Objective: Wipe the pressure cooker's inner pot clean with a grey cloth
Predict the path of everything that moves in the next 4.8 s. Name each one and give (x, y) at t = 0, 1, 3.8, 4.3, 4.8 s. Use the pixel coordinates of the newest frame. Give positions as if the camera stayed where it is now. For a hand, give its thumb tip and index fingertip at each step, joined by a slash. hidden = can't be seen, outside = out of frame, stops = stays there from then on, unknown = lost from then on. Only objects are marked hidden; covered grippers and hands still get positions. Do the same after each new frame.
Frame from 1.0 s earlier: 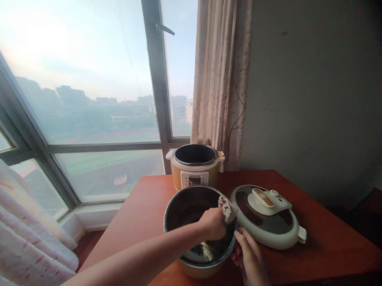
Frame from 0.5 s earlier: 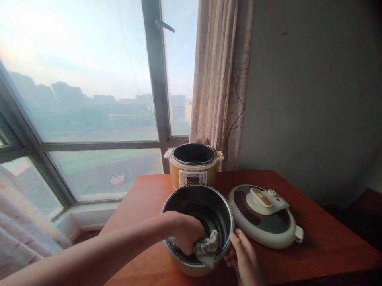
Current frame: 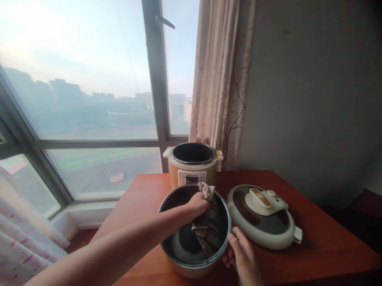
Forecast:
grey cloth: (207, 222) (214, 249) (205, 237) (205, 242) (205, 248)
dark metal inner pot: (195, 230) (187, 245) (183, 237) (184, 236) (192, 233)
left hand: (211, 211)/(215, 210) (204, 268)/(210, 262) (196, 249)/(200, 245) unknown
right hand: (228, 231)/(228, 245) (217, 207)/(217, 215) (217, 203)/(215, 194) (222, 233)/(225, 218) (228, 221)/(232, 208)

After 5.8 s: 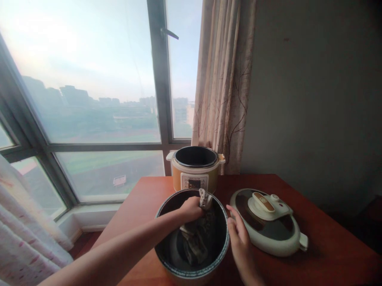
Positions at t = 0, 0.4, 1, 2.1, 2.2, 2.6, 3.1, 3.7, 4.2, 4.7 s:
grey cloth: (200, 230) (204, 253) (214, 241) (206, 254) (208, 254) (204, 234) (205, 251) (216, 230) (221, 219) (213, 252)
dark metal inner pot: (193, 237) (195, 236) (195, 235) (200, 235) (199, 235) (198, 237) (196, 235) (197, 238) (198, 235) (200, 237)
left hand: (205, 215)/(206, 212) (187, 252)/(193, 254) (199, 250)/(206, 247) (192, 259)/(197, 257) (192, 259)/(197, 257) (213, 220)/(214, 217) (190, 254)/(194, 250) (208, 239)/(214, 237) (218, 233)/(223, 227) (200, 258)/(204, 257)
right hand: (229, 217)/(226, 208) (226, 206)/(229, 198) (230, 237)/(231, 223) (234, 214)/(233, 205) (234, 214)/(232, 204) (233, 212)/(230, 205) (225, 201)/(224, 194) (236, 236)/(233, 226) (232, 232)/(233, 219) (229, 206)/(229, 199)

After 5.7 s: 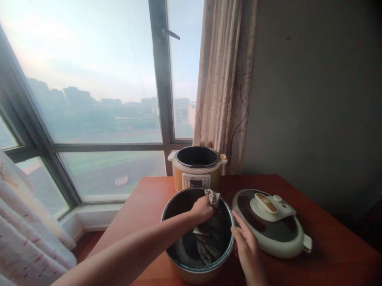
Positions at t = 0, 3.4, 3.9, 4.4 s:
grey cloth: (209, 233) (202, 236) (201, 232) (200, 226)
left hand: (212, 213)/(214, 211) (208, 222)/(206, 226) unknown
right hand: (231, 224)/(229, 212) (229, 214)/(228, 207) stops

